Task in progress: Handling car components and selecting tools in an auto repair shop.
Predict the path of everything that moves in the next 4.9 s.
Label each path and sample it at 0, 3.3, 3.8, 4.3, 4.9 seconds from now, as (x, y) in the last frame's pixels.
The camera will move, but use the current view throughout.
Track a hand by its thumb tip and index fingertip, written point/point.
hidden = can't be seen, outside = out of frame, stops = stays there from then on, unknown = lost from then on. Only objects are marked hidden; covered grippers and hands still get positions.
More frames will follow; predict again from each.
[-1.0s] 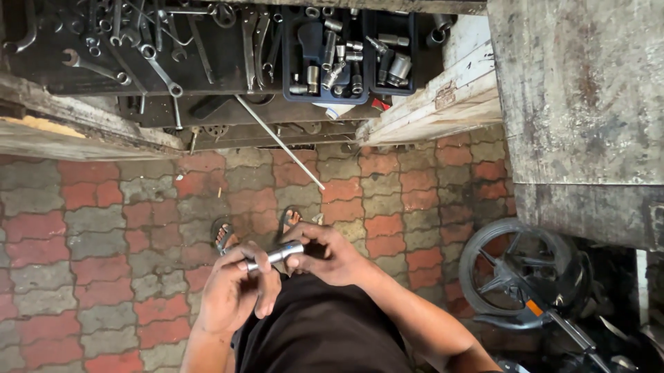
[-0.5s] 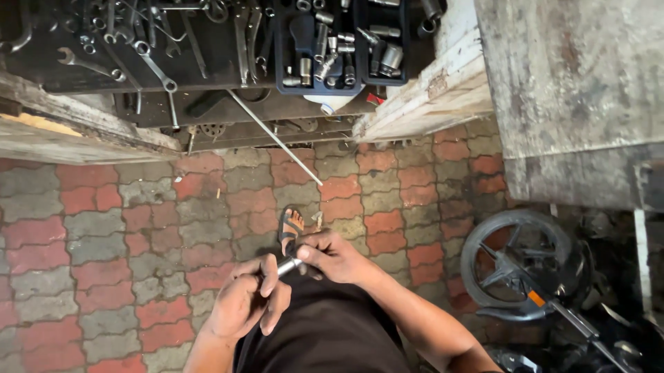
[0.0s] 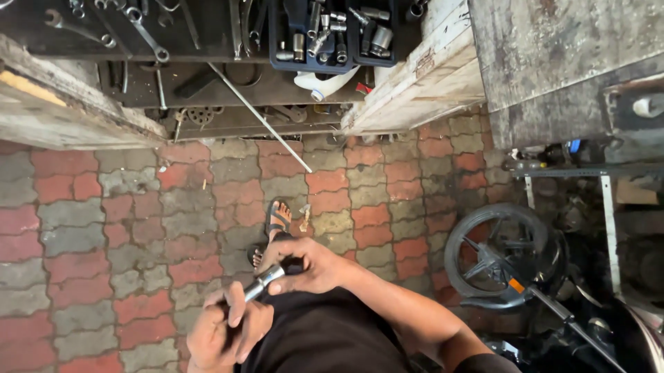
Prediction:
chrome deep socket: (261, 283) hidden hidden hidden (265, 129)
black deep impact socket: hidden hidden hidden (318, 12) (296, 109)
right hand: (273, 290)/(265, 276) outside outside (330, 16)/outside (319, 113)/(311, 114)

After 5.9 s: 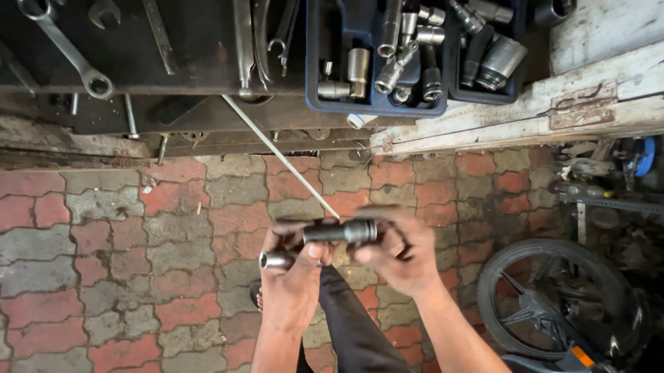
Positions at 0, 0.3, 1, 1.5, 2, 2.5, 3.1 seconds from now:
chrome deep socket: (276, 260) (291, 274) (289, 283) (277, 310) (289, 314) (285, 307) (319, 270)
black deep impact socket: (340, 232) (321, 255) (304, 263) (286, 301) (294, 303) (290, 297) (323, 257)
left hand: (317, 245)/(305, 231) (293, 254)/(304, 231) (280, 265)/(294, 248) (273, 288)/(284, 278) (283, 286)/(294, 283) (264, 285)/(285, 277) (298, 253)/(324, 242)
right hand: (357, 245)/(360, 211) (323, 269)/(332, 248) (322, 252)/(325, 240) (421, 57)/(431, 24) (407, 0)/outside (364, 37)/outside (371, 34)/(384, 4)

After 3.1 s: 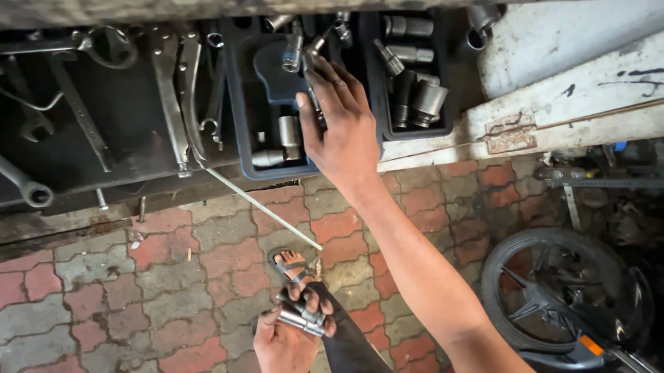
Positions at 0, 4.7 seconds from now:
left hand: (275, 307)/(301, 291) (279, 372)/(279, 363)
right hand: (303, 95)/(309, 67) (322, 112)/(345, 71)

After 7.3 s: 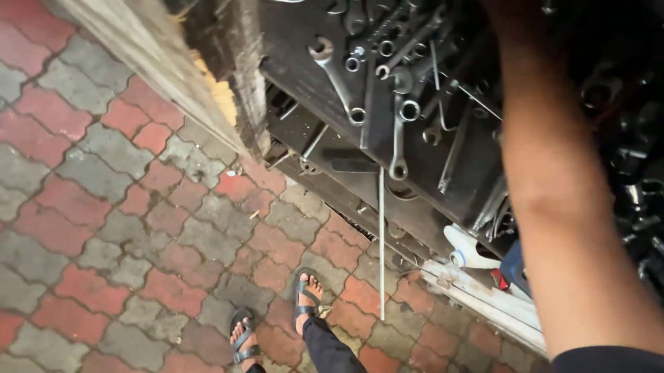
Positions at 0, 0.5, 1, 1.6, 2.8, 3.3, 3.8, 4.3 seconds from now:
chrome deep socket: hidden hidden (443, 285) outside hidden outside outside outside

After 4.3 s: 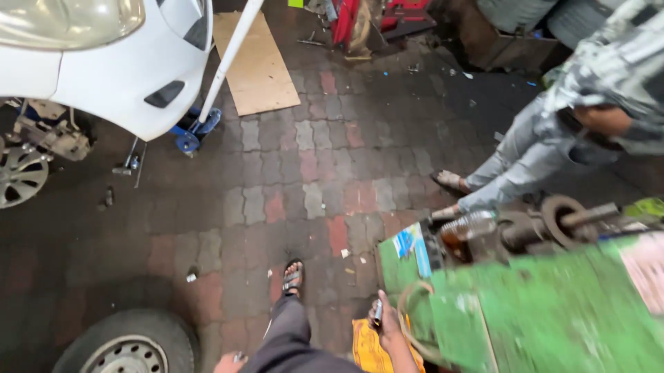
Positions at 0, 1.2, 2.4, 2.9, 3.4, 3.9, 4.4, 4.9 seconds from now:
chrome deep socket: (377, 313) (359, 7) outside outside outside outside outside outside
left hand: (255, 353)/(249, 349) (304, 86)/(300, 97) outside outside outside outside outside outside
right hand: (380, 291)/(376, 308) outside/(358, 6) outside outside outside outside outside unknown

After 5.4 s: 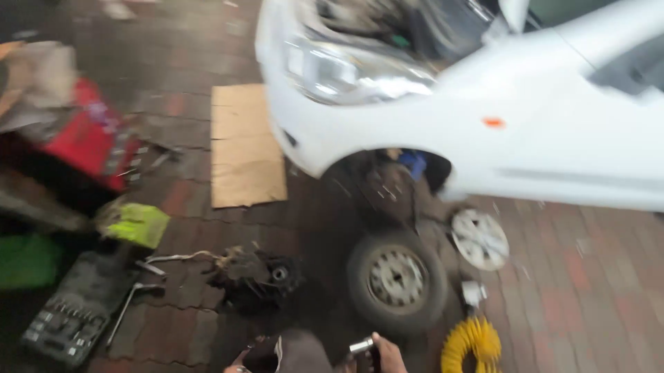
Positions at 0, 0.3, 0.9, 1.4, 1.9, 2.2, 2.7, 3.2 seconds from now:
chrome deep socket: (309, 276) (339, 277) (401, 277) (453, 278) (417, 242) (405, 230) (422, 246) (400, 329)
chrome deep socket: (361, 346) (403, 347) (457, 314) (460, 292) (422, 237) (405, 231) (425, 244) (406, 329)
pneumatic impact wrench: (473, 294) (473, 294) (473, 294) (473, 294) (473, 294) (464, 294) (467, 296) (443, 315)
yellow coiled air hose: (472, 347) (472, 347) (472, 347) (472, 347) (472, 347) (472, 355) (477, 360) (488, 370)
long steel extension bar: (416, 212) (416, 212) (416, 212) (416, 212) (416, 212) (406, 213) (430, 231) (423, 291)
left hand: (254, 352)/(250, 346) (296, 362)/(294, 356) (411, 291)/(413, 293) (467, 285)/(458, 287) (421, 239)/(418, 234) (408, 233)/(404, 233) (429, 242)/(427, 244) (413, 326)/(414, 331)
right hand: (378, 340)/(371, 349) (413, 356)/(406, 352) (461, 323)/(459, 321) (468, 293)/(464, 291) (464, 316)/(471, 313) (456, 316)/(468, 314) (461, 314)/(466, 322) (442, 338)/(456, 342)

